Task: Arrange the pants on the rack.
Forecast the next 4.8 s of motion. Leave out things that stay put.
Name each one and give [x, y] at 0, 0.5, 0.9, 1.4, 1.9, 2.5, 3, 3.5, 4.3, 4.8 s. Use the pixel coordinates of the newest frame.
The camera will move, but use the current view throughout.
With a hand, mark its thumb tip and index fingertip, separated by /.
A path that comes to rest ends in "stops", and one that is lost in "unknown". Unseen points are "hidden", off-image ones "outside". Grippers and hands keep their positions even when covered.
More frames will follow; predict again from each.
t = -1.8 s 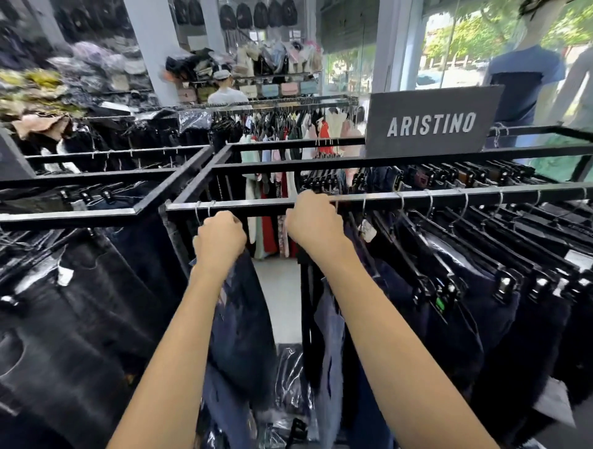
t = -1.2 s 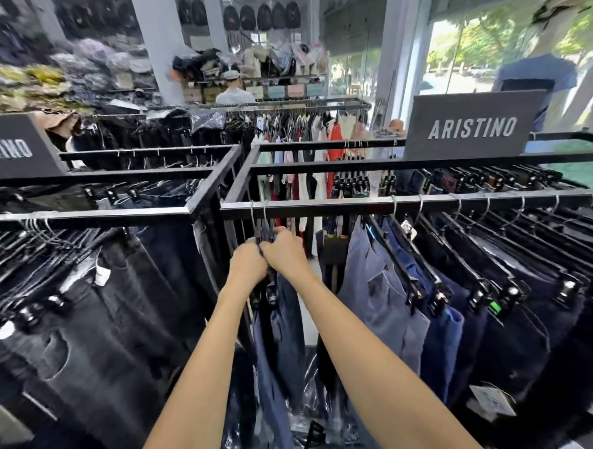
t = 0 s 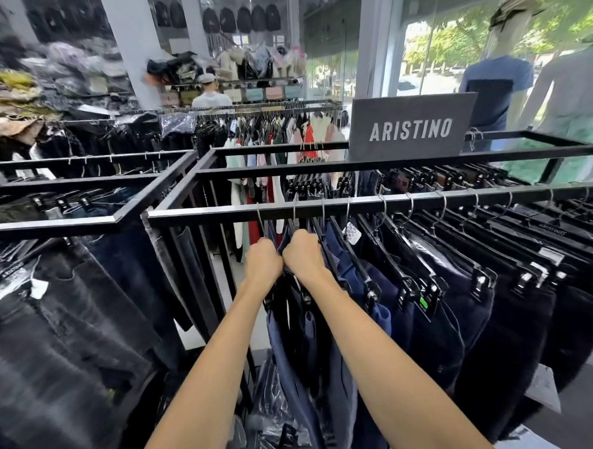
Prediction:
slate blue shorts with green tag: [285, 361] [297, 337] [304, 328] [298, 339] [286, 359] [421, 387] [421, 387] [421, 387] [421, 387] hidden
dark blue-grey shorts: [301, 329] [310, 318] [320, 322] [325, 331] [312, 336] [326, 352] [309, 302] [309, 302] [309, 302] hidden
light grey-blue shorts: [341, 370] [340, 347] [349, 355] [349, 355] [349, 355] [408, 390] [545, 394] [545, 394] [545, 394] hidden
royal blue shorts: [375, 315] [373, 362] [380, 379] [380, 379] [376, 395] [404, 388] [476, 409] outside outside hidden
navy shorts with green tag: [435, 343] [435, 343] [435, 343] [435, 343] [435, 343] [419, 343] [395, 348] [395, 348] [395, 348] hidden
left hand: [271, 256]/[268, 256] [257, 207]/[252, 202] [265, 214]/[264, 199] [270, 214]/[264, 197] [281, 270]/[269, 254] [339, 259]/[324, 245] [409, 267]/[383, 246] [481, 273]/[453, 248] [560, 263]/[555, 238] outside
right hand: [294, 249]/[294, 251] [327, 195]/[327, 195] [300, 214]/[299, 196] [302, 215]/[298, 194] [338, 262]/[352, 242] [376, 266]/[383, 246] [439, 271]/[439, 258] [494, 285]/[491, 257] outside/[592, 258] outside

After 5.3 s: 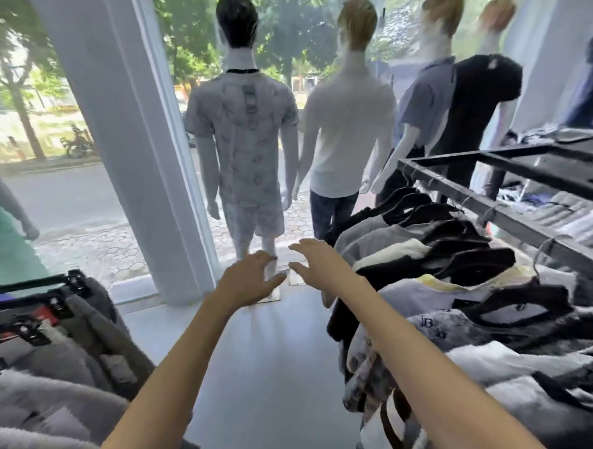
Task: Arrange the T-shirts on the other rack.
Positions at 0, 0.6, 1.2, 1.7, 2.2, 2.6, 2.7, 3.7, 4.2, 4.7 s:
black RELOAD T-shirt: [380, 273] [380, 273] [380, 273] [360, 325] [357, 313] [364, 312] [379, 322] hidden hidden hidden
left hand: [287, 272]/[277, 256] [337, 272]/[337, 262] [382, 277]/[386, 266] [410, 289]/[414, 284] [409, 297]/[397, 295] [427, 263]/[436, 264] [427, 258]/[435, 254] unknown
right hand: [291, 264]/[291, 246] [359, 271]/[365, 265] [402, 286]/[406, 270] [419, 276]/[426, 279] [421, 269]/[448, 270] [450, 254]/[446, 260] [457, 259]/[458, 266] unknown

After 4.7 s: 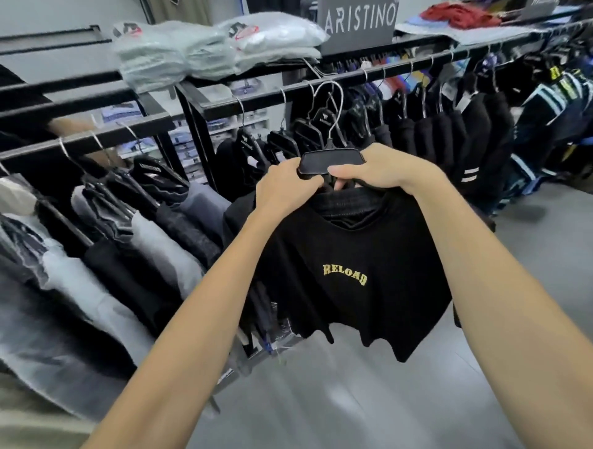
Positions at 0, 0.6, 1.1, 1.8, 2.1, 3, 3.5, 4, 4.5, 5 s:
black RELOAD T-shirt: [347, 273] [272, 274] [279, 287] [203, 303] [201, 304] [202, 251] stops
mottled black Eternity T-shirt: [190, 236] [190, 236] [183, 260] [106, 325] [122, 308] hidden hidden hidden hidden hidden
left hand: [319, 175]/[316, 174] [208, 189]/[191, 178] [202, 195]/[176, 180] [93, 214]/[93, 201] [100, 217]/[89, 189] outside outside unknown
right hand: [329, 166]/[336, 188] [207, 182]/[222, 198] [207, 186]/[225, 201] [134, 199]/[149, 205] [133, 202]/[147, 213] outside/[3, 162] outside unknown

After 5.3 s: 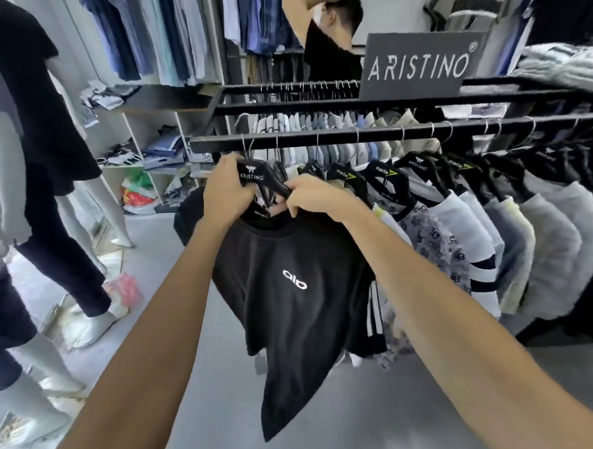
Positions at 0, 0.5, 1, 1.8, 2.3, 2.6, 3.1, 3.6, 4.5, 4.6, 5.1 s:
black RELOAD T-shirt: [585, 220] [585, 220] [585, 220] [585, 220] [585, 220] [585, 220] [585, 220] outside [570, 265] [573, 265] [588, 216]
black alo T-shirt with striped sleeves: [287, 287] [394, 282] outside outside outside outside outside outside outside outside outside
mottled black Eternity T-shirt: hidden hidden hidden hidden hidden hidden hidden hidden [570, 242] [570, 238] [574, 220]
left hand: [252, 183]/[245, 163] [398, 173]/[390, 168] outside outside outside outside outside outside [576, 151]/[556, 141] [582, 150]/[561, 141] outside
right hand: [296, 213]/[285, 208] [478, 205]/[449, 203] outside outside outside outside outside outside [584, 150]/[576, 162] [588, 149]/[584, 162] outside

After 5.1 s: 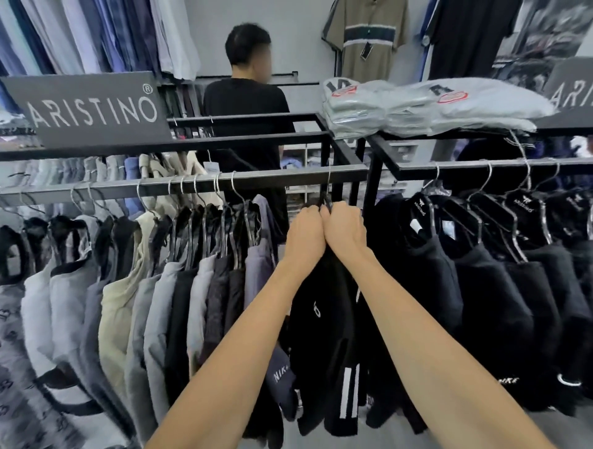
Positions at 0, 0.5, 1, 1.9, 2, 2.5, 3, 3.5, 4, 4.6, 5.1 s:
black RELOAD T-shirt: [236, 305] [236, 305] [231, 347] [261, 361] [260, 363] [261, 358] [278, 368] hidden hidden hidden hidden
black alo T-shirt with striped sleeves: [326, 333] [367, 324] [313, 325] stops
mottled black Eternity T-shirt: [218, 310] [218, 310] [211, 340] [237, 344] [238, 346] [238, 341] [253, 340] [335, 364] [422, 379] [502, 408] outside
purple-grey Nike T-shirt: [261, 278] [261, 278] [241, 335] [279, 281] stops
left hand: [318, 216]/[318, 216] [330, 222]/[333, 223] [212, 219]/[214, 212] [216, 249]/[225, 229] [206, 254]/[217, 234] [201, 256]/[211, 240] [209, 247]/[221, 231] [297, 221]/[288, 204] [422, 250]/[403, 234] [518, 256]/[486, 250] [579, 279]/[534, 271]
right hand: [328, 203]/[330, 216] [338, 211]/[355, 204] [232, 228]/[218, 220] [213, 264]/[224, 254] [219, 272]/[226, 257] [224, 270]/[234, 248] [235, 261]/[232, 253] [352, 269]/[356, 264] [501, 304]/[482, 286] outside outside

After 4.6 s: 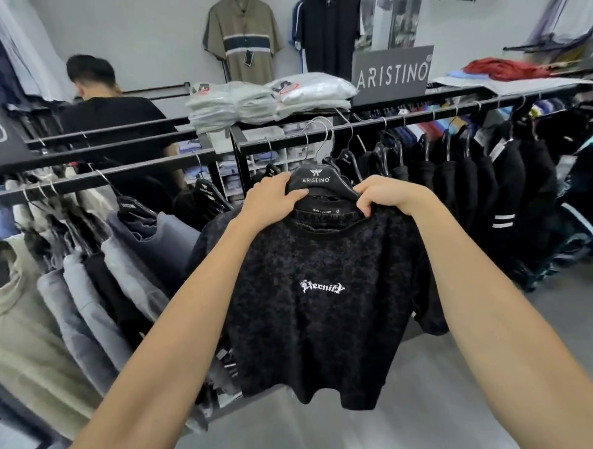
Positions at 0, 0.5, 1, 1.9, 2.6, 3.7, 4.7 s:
black RELOAD T-shirt: hidden hidden hidden [237, 310] [227, 313] [216, 306] [213, 297]
mottled black Eternity T-shirt: [320, 292] [360, 299] [280, 296] [214, 289] [202, 306] [190, 296] [188, 286]
left hand: [306, 188]/[295, 190] [337, 192]/[324, 197] [249, 192]/[245, 190] [184, 184]/[183, 187] [173, 201]/[164, 197] [168, 203]/[157, 195] [169, 203]/[156, 194]
right hand: [365, 216]/[363, 212] [400, 215]/[405, 203] [295, 214]/[297, 213] [180, 210]/[193, 214] [191, 218]/[198, 223] [184, 226]/[195, 219] [192, 223]/[199, 218]

